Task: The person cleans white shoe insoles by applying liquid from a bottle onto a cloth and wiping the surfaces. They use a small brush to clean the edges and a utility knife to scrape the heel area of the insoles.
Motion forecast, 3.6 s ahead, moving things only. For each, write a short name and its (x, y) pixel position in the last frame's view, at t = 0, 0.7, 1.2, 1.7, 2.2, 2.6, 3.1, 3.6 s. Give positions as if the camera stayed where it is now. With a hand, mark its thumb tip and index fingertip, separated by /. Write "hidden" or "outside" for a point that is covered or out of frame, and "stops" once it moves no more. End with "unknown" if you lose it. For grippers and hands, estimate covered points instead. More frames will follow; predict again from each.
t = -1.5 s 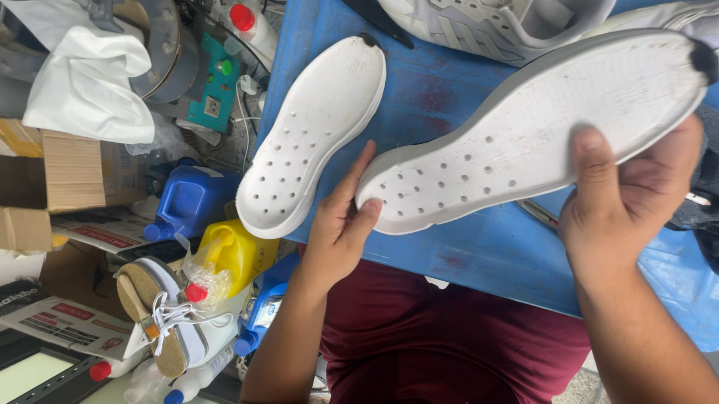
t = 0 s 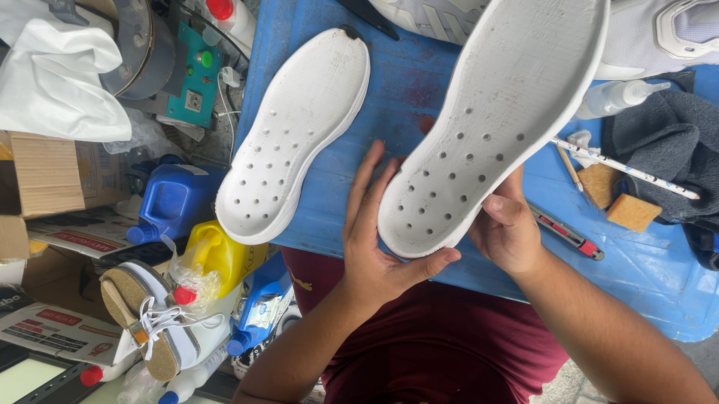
white perforated shoe sole: (500, 116) (487, 115) (459, 105) (417, 131) (375, 134) (375, 134) (380, 138) (384, 46)
white perforated shoe sole: (290, 135) (290, 135) (290, 135) (292, 129) (280, 104) (278, 112) (284, 120) (284, 120)
white striped sneaker upper: (440, 18) (440, 18) (440, 18) (440, 18) (440, 18) (440, 18) (507, 12) (513, 74)
left hand: (455, 258)/(387, 163) (464, 268)/(387, 176) (449, 253)/(375, 164) (306, 208)/(229, 134) (322, 180)/(236, 121) (312, 220)/(223, 151) (434, 260)/(384, 193) (417, 159)/(367, 79)
right hand: (492, 202)/(486, 132) (490, 204)/(475, 120) (443, 222)/(457, 131) (459, 224)/(470, 120) (416, 185)/(425, 138) (550, 62)/(562, 13) (557, 75)/(582, 56) (563, 161)/(554, 140)

